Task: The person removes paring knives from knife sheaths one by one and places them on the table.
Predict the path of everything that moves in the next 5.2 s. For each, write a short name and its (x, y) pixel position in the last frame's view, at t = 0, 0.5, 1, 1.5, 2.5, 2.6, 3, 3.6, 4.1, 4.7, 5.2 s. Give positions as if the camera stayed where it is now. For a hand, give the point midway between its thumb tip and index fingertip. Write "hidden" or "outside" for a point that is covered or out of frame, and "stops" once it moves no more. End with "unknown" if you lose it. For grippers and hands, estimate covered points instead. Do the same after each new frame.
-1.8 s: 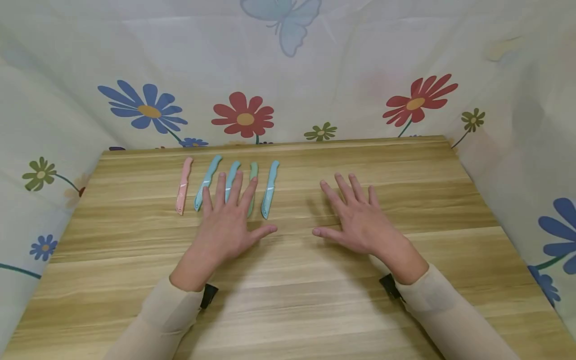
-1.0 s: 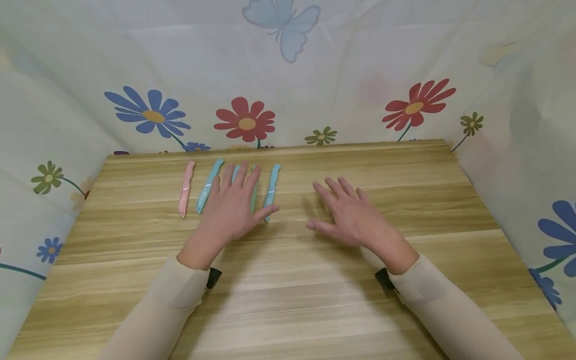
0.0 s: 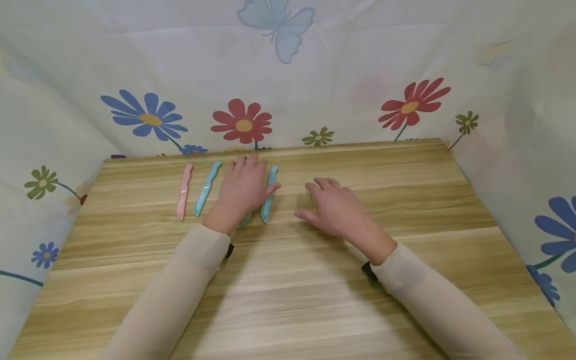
blue-handled paring knife: (272, 178) (272, 178) (272, 178) (272, 189) (277, 192) (278, 191) (280, 191) (283, 173) (283, 167) (283, 170) (284, 178)
blue knife sheath: (266, 208) (266, 208) (266, 208) (267, 208) (277, 207) (279, 206) (281, 204) (286, 193) (290, 188) (298, 189) (303, 190)
left hand: (266, 177) (268, 173) (269, 170) (268, 170) (264, 169) (264, 169) (264, 169) (268, 163) (264, 158) (263, 157) (259, 166)
right hand: (296, 198) (291, 200) (288, 200) (283, 201) (275, 214) (277, 214) (282, 214) (285, 204) (290, 200) (296, 197) (303, 197)

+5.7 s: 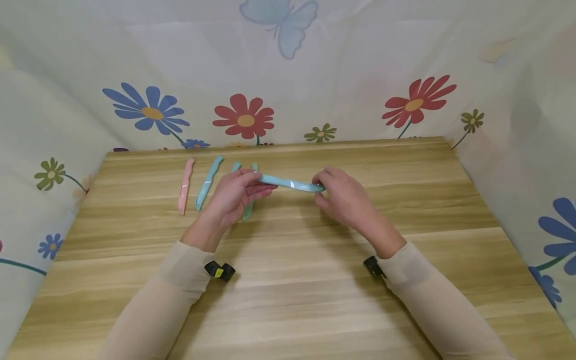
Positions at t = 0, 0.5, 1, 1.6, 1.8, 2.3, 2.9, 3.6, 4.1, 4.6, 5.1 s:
blue-handled paring knife: (284, 183) (287, 187) (288, 188) (289, 187) (288, 187) (288, 188) (289, 188) (289, 188) (293, 193) stops
left hand: (257, 174) (260, 182) (260, 184) (259, 175) (267, 178) (281, 186) (280, 189) (280, 190) (283, 194) stops

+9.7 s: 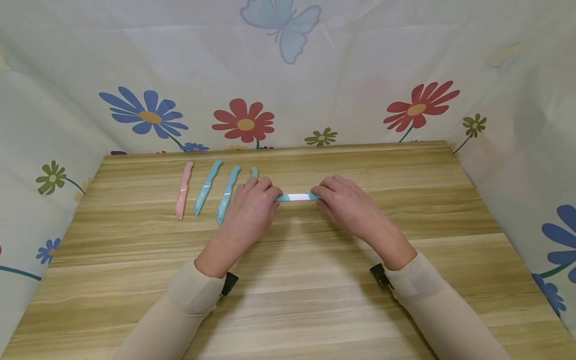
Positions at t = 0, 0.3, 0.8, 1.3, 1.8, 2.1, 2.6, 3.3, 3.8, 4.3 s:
blue-handled paring knife: (286, 198) (285, 198) (284, 197) (283, 197) (282, 197) (281, 197) (279, 195) (297, 195) (319, 202) (335, 208)
blue knife sheath: (315, 197) (315, 197) (316, 196) (316, 195) (317, 195) (319, 194) (323, 189) (341, 185) (357, 192) (360, 204)
left hand: (275, 199) (273, 200) (272, 199) (271, 198) (270, 199) (269, 199) (267, 197) (282, 199) (305, 207) (322, 213)

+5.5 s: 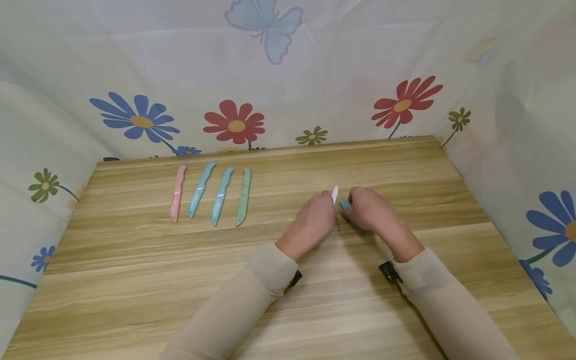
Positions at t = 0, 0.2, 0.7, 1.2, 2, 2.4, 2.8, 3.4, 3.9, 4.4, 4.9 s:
green paring knife with sheath: (244, 197) (244, 197) (244, 197) (244, 197) (244, 197) (244, 197) (244, 197) (244, 197) (244, 197) (242, 212) (254, 209)
left hand: (322, 207) (323, 206) (327, 209) (328, 210) (310, 199) (295, 196) (271, 193) (245, 181) (242, 177) stops
right hand: (341, 210) (339, 207) (338, 207) (338, 207) (330, 195) (317, 195) (303, 199) (293, 202) (289, 205) (287, 206) (279, 210)

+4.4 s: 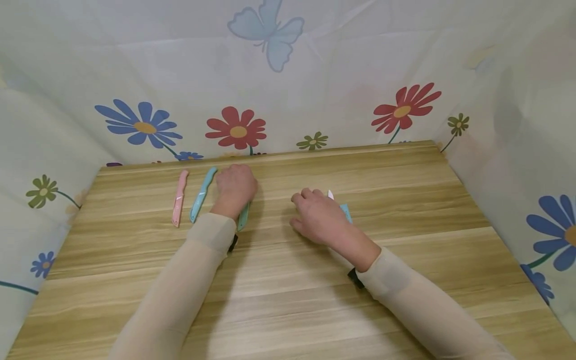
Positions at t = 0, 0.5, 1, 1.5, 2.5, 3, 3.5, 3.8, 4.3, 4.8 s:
green paring knife with sheath: (245, 213) (257, 210) (261, 211) (261, 208) (272, 198) (276, 192) (278, 190) (279, 191) (277, 192) (278, 201)
left hand: (243, 181) (243, 182) (244, 181) (247, 184) (256, 165) (256, 168) (255, 177) (257, 181) (261, 189) (263, 194)
right hand: (288, 210) (280, 214) (263, 225) (267, 223) (282, 208) (290, 205) (299, 198) stops

